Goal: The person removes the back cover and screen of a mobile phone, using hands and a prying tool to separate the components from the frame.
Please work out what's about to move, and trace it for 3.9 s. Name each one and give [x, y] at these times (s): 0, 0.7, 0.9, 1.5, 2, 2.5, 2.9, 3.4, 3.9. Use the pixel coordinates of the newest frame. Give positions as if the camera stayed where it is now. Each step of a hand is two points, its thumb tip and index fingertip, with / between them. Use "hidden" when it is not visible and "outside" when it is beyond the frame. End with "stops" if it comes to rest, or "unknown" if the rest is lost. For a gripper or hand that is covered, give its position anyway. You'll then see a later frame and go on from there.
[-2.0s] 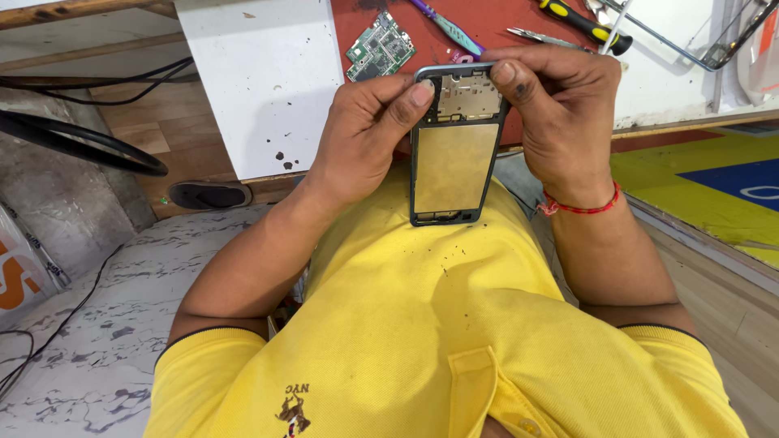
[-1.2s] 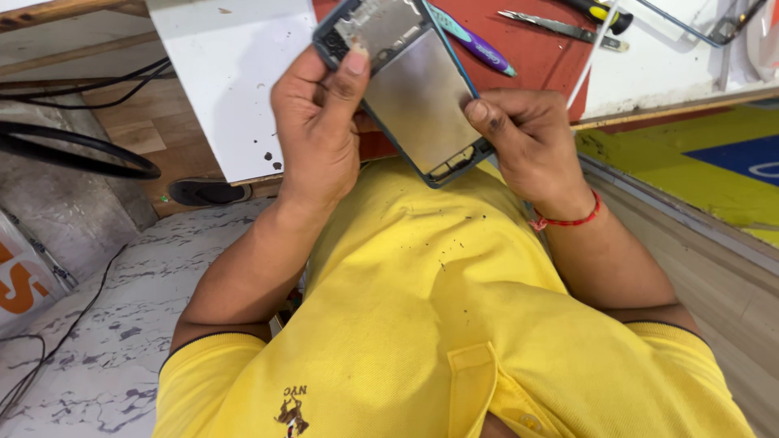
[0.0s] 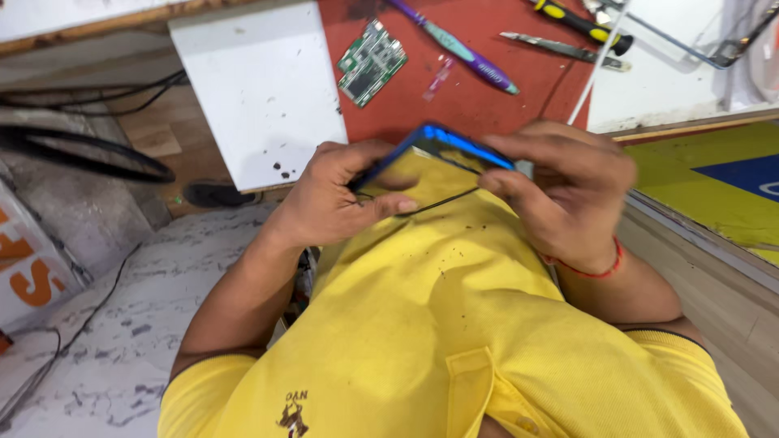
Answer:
blue phone frame: [426, 168] [476, 155] [481, 165] [482, 162] [483, 133] [425, 114] [445, 174] [452, 152] [452, 161]
left hand: [406, 203]/[407, 169] [467, 193]/[469, 144] [474, 203]/[483, 169] [475, 198]/[478, 148] [467, 153]/[474, 123] [311, 104]/[324, 84] [434, 179]/[430, 165] [418, 153]/[420, 157] [454, 137]/[446, 133]
right hand: [488, 175]/[497, 142] [494, 171]/[518, 137] [495, 180]/[519, 141] [502, 170]/[521, 134] [498, 146]/[521, 108] [476, 130]/[490, 103] [476, 163]/[467, 138] [514, 137]/[500, 106] [484, 133]/[476, 126]

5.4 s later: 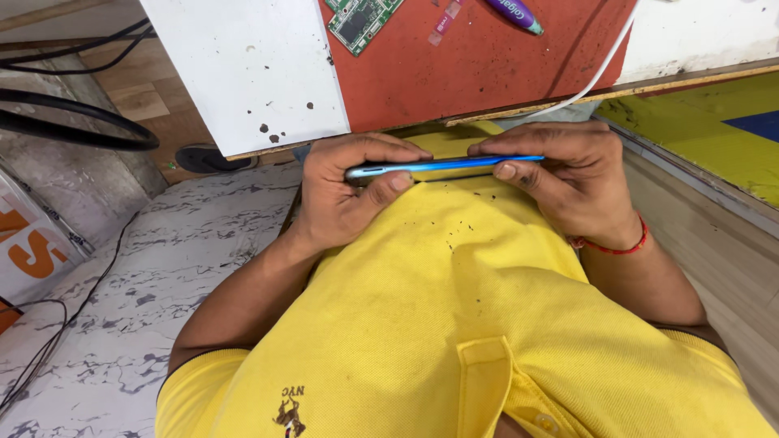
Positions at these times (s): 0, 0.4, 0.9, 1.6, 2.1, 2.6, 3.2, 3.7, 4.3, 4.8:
blue phone frame: [444, 168] [446, 156] [448, 126] [488, 134] [500, 100] [519, 96] [435, 19] [506, 92] [511, 96] [552, 85]
black phone screen with printed film: hidden hidden hidden [496, 139] [503, 159] [521, 149] [411, 61] [519, 121] [530, 134] [585, 114]
left hand: [409, 177]/[417, 159] [404, 138]/[411, 129] [453, 167]/[479, 122] [510, 154]/[504, 96] [484, 201]/[489, 152] [490, 180]/[502, 142] [417, 106]/[422, 87] [496, 174]/[506, 132] [448, 137]/[447, 114] [460, 164]/[466, 141]
right hand: [494, 165]/[488, 144] [500, 154]/[493, 128] [492, 131]/[449, 156] [550, 67]/[566, 51] [590, 110]/[577, 86] [585, 102]/[595, 34] [514, 119]/[504, 94] [536, 117]/[510, 86] [556, 138]/[531, 95] [634, 109]/[597, 51]

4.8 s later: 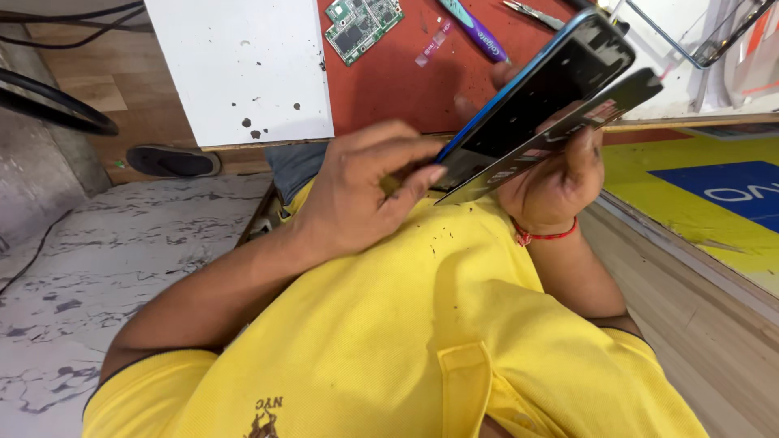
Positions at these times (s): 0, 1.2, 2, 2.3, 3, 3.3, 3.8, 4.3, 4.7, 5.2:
blue phone frame: [523, 107] [495, 114] [495, 120] [499, 112] [359, 39] [358, 63] [364, 72] [402, 57] [393, 91] [435, 127]
black phone screen with printed film: [548, 136] [522, 140] [523, 145] [523, 138] [384, 38] [384, 42] [385, 47] [385, 51] [397, 96] [444, 133]
left hand: [440, 170]/[447, 149] [450, 158]/[425, 154] [444, 190]/[425, 184] [444, 198]/[407, 160] [364, 68]/outside [313, 43]/[407, 12] [330, 47]/[415, 21] [409, 83]/outside [375, 87]/[437, 50] [407, 87]/[486, 113]
right hand: [586, 136]/[559, 84] [551, 133]/[505, 130] [554, 131]/[515, 150] [560, 118]/[516, 126] [388, 141]/[406, 27] [421, 175]/[410, 164] [406, 167]/[423, 138] [406, 159]/[427, 82] [425, 170]/[418, 116] [485, 75]/[497, 37]

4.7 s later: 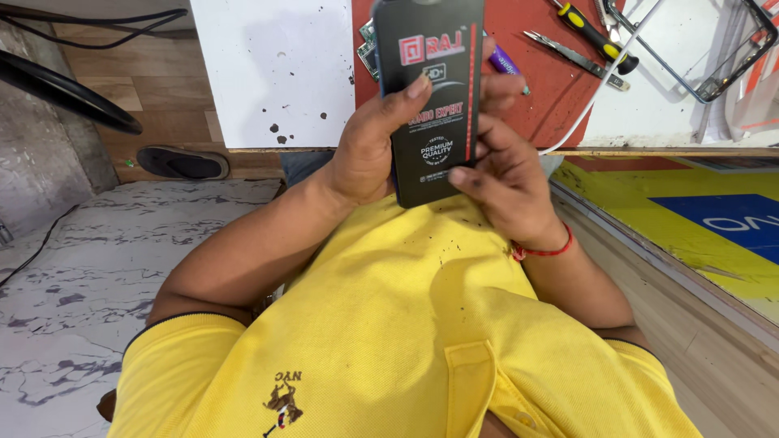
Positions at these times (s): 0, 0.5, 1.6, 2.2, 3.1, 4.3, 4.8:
blue phone frame: [428, 95] [464, 132] [481, 126] [468, 136] [485, 137] [484, 135] [487, 130]
black phone screen with printed film: [432, 100] [472, 138] [488, 153] [484, 158] [501, 154] stops
left hand: [419, 88]/[475, 61] [446, 92]/[511, 123] [456, 144]/[435, 135] [430, 180]/[416, 177] [409, 193]/[391, 198] [414, 187]/[399, 182] [434, 168]/[407, 171]
right hand: [450, 172]/[447, 122] [516, 87]/[528, 54] [497, 132]/[520, 106] [490, 140]/[512, 109] [537, 138]/[551, 112] [526, 135]/[543, 112] [522, 133]/[538, 109]

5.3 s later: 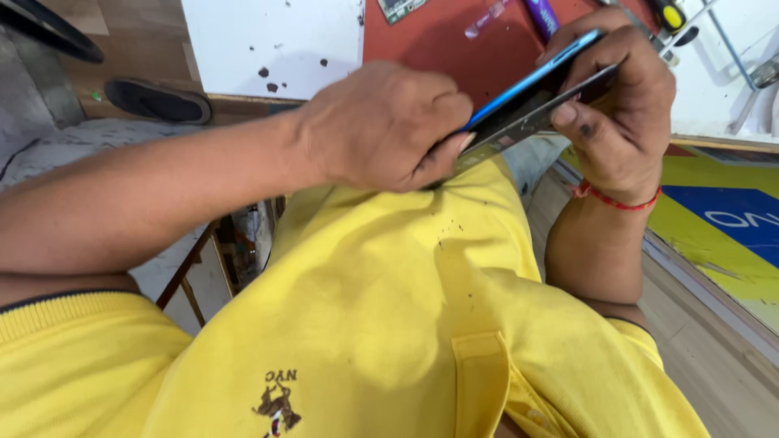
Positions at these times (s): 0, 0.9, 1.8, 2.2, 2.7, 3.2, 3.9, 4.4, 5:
blue phone frame: [517, 97] [514, 88] [463, 31] [454, 27] [471, 53] [474, 58] [481, 143] [479, 90] [466, 58]
black phone screen with printed film: [526, 125] [508, 124] [427, 67] [413, 53] [439, 88] [457, 106] [454, 120] [443, 91] [442, 88]
left hand: [457, 139]/[434, 133] [509, 162]/[504, 86] [400, 57]/[424, 43] [388, 26]/[424, 17] [425, 71]/[445, 57] [444, 99]/[462, 88] [449, 66]/[485, 90] [427, 50]/[472, 42] [427, 71]/[457, 57]
right hand: [558, 111]/[574, 84] [529, 111]/[552, 83] [491, 103]/[521, 62] [481, 117]/[514, 87] [493, 95]/[514, 111] [510, 85]/[534, 103] [517, 148]/[505, 141] [546, 127]/[557, 98] [503, 112]/[519, 93]

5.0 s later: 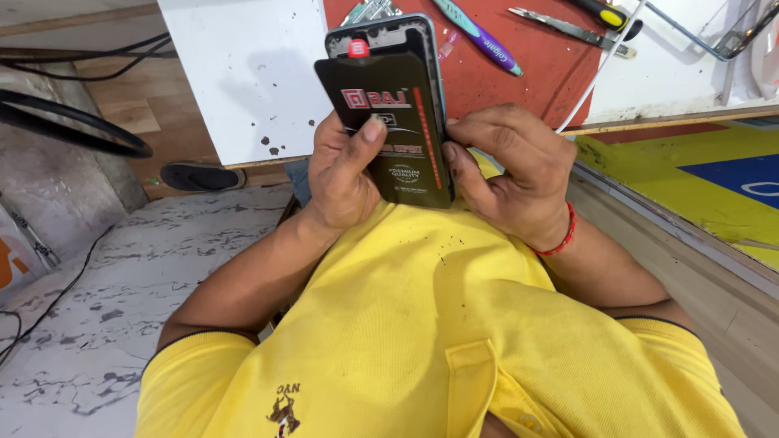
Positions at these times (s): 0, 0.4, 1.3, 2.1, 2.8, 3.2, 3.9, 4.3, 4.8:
blue phone frame: [404, 103] [404, 94] [399, 73] [463, 87] [410, 74] [417, 103] [433, 117] [430, 157] [419, 186]
black phone screen with printed film: [392, 131] [394, 128] [395, 78] [457, 94] [394, 75] [409, 106] [429, 116] [428, 156] [415, 179]
left hand: [374, 121]/[397, 104] [377, 119]/[396, 100] [388, 99]/[288, 38] [458, 162]/[430, 18] [417, 84]/[356, 13] [442, 125]/[376, 45] [452, 159]/[429, 55] [434, 202]/[442, 104] [444, 186]/[445, 151]
right hand: [452, 140]/[456, 122] [455, 138]/[461, 122] [441, 136]/[464, 89] [479, 45]/[483, 2] [462, 130]/[455, 116] [458, 122]/[464, 78] [512, 90]/[492, 63] [488, 146]/[454, 87] [478, 126]/[447, 117]

